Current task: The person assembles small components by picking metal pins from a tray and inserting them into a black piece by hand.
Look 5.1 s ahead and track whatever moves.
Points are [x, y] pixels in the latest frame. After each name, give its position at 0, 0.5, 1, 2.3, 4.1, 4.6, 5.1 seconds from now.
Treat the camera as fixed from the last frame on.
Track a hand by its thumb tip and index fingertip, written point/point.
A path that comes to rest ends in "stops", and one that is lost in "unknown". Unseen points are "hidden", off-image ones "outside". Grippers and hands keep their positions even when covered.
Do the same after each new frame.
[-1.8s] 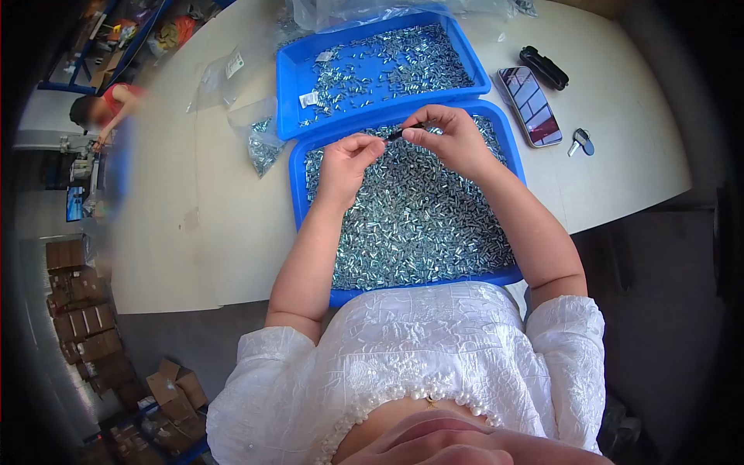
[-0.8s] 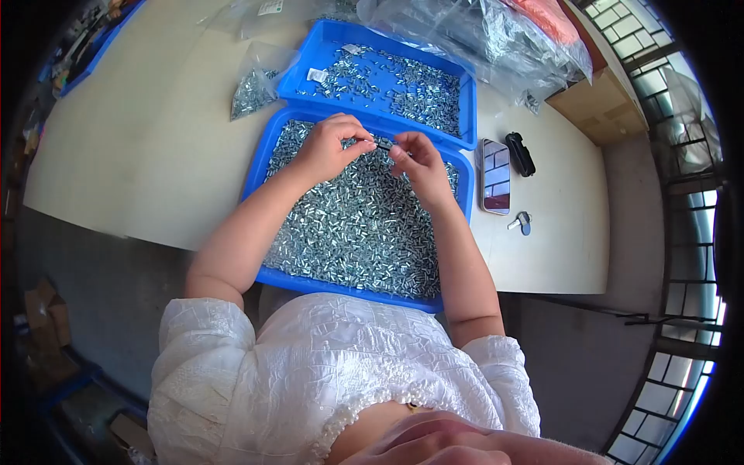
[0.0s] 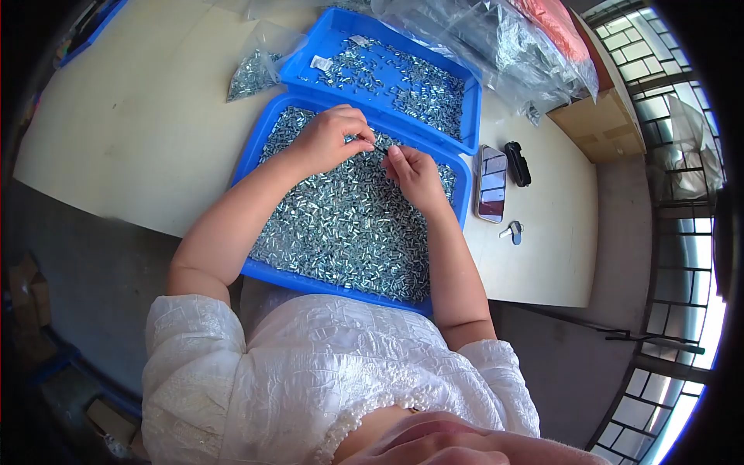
left hand: [371, 147]/[367, 141] [369, 151]/[366, 143] [372, 144]/[378, 127] [369, 140]/[373, 116] [77, 371]/[90, 404] [69, 335]/[74, 371] [66, 336]/[70, 366]

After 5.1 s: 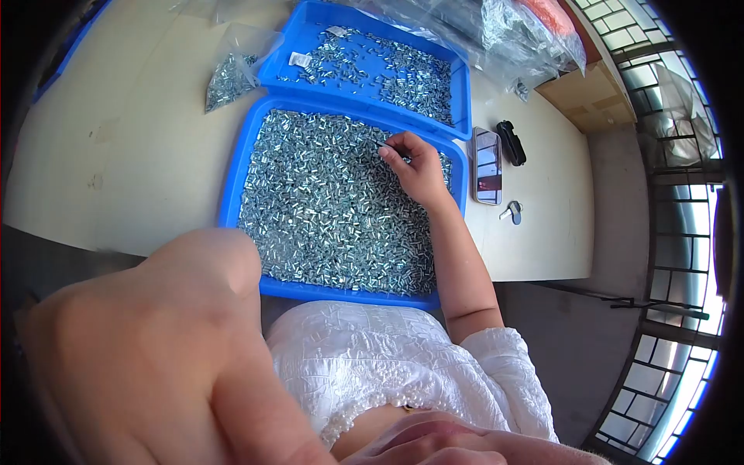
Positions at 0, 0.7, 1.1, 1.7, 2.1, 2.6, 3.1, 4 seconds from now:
thin black rod-shaped piece: [392, 148] [387, 149] [387, 150] [391, 146] [440, 123] [457, 121] stops
right hand: [381, 151]/[387, 149] [378, 154]/[384, 150] [376, 155]/[383, 150] [390, 151]/[387, 140] [441, 125]/[440, 121] [461, 125]/[458, 122] stops

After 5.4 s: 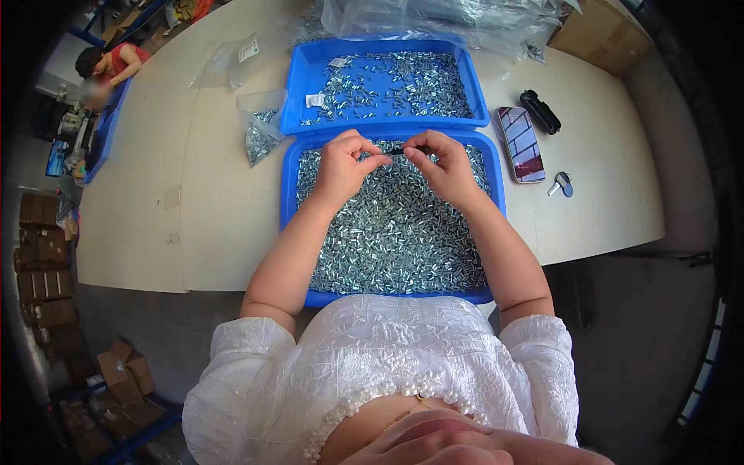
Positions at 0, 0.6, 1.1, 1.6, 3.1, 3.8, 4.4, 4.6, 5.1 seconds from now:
left hand: [388, 163]/[376, 154] [387, 162]/[371, 157] [384, 146]/[382, 152] [383, 151]/[379, 150] [388, 159]/[381, 161] [388, 165]/[380, 161] stops
right hand: [407, 153]/[407, 150] [405, 146]/[409, 164] [409, 142]/[412, 160] [406, 149]/[407, 157] [400, 163]/[402, 153] [400, 163]/[403, 154] [399, 167]/[399, 159] [400, 163]/[400, 154] [404, 162]/[406, 154]

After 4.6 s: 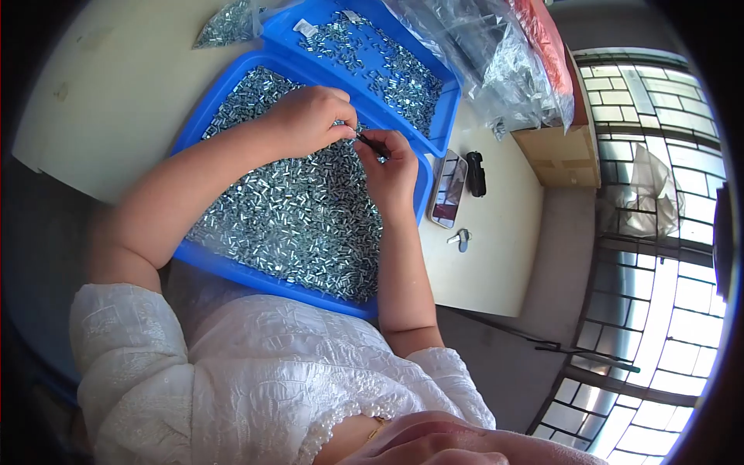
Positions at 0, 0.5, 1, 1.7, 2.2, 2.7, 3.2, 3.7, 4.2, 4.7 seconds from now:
thin black rod-shaped piece: [373, 144] [370, 146] [385, 127] [378, 133] [379, 135] [380, 140] [380, 138] [391, 134] [395, 132] [385, 131]
left hand: [348, 133]/[345, 128] [348, 136]/[342, 129] [359, 124]/[358, 120] [355, 130]/[350, 119] [358, 127]/[352, 118] [360, 140]/[356, 128] [357, 139]/[361, 125] [360, 123]/[349, 120] [353, 102]/[360, 111] [355, 104]/[359, 114]
right hand: [360, 141]/[364, 134] [363, 143]/[372, 137] [398, 135]/[401, 127] [401, 128]/[381, 148] [390, 132]/[376, 145] [394, 129]/[380, 158] [407, 128]/[387, 153] [398, 134]/[386, 146] [404, 134]/[393, 137] [390, 135]/[384, 138]

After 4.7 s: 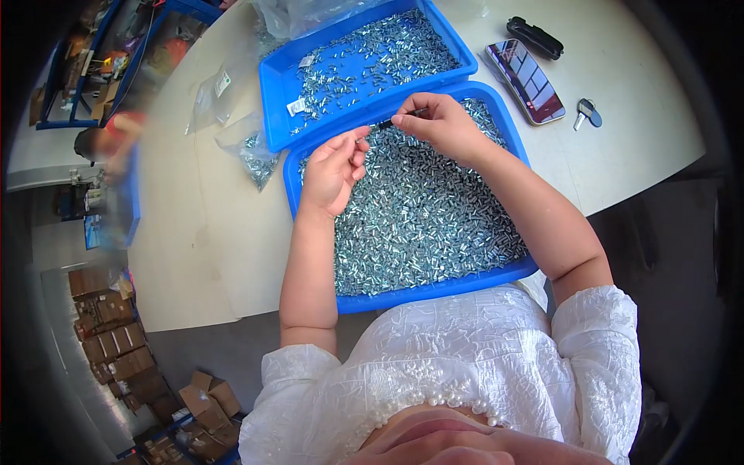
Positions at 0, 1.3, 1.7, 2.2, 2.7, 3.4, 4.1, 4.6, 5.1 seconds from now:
thin black rod-shaped piece: [389, 122] [386, 123] [385, 128] [394, 142] [384, 125] [387, 133] [384, 134] [390, 141] [388, 146]
left hand: [350, 133]/[366, 130] [357, 136]/[359, 135] [356, 138]/[368, 149] [375, 147]/[374, 148] [365, 137]/[372, 137] [372, 148]/[368, 137] [365, 146]/[361, 135] [371, 148]/[368, 143] [378, 152]/[374, 148]
right hand: [394, 121]/[398, 124] [391, 118]/[394, 126] [390, 123]/[393, 131] [394, 147]/[393, 138] [391, 131]/[391, 124] [390, 125]/[396, 135] [385, 127]/[393, 147] [388, 138]/[390, 135] [388, 146]/[390, 148]

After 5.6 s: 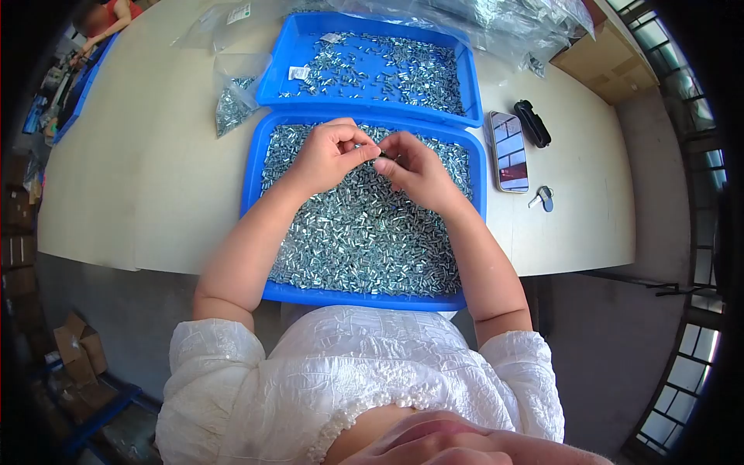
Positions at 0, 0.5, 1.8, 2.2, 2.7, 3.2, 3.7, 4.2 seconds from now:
thin black rod-shaped piece: [386, 155] [383, 153] [400, 151] [400, 152] [396, 149] [400, 133] [395, 137] [392, 139]
right hand: [379, 155]/[381, 159] [383, 155]/[381, 165] [387, 158]/[393, 149] [387, 158]/[392, 149] [384, 158]/[389, 146] [407, 137]/[413, 127] [405, 138]/[409, 138] [413, 124]/[405, 150]

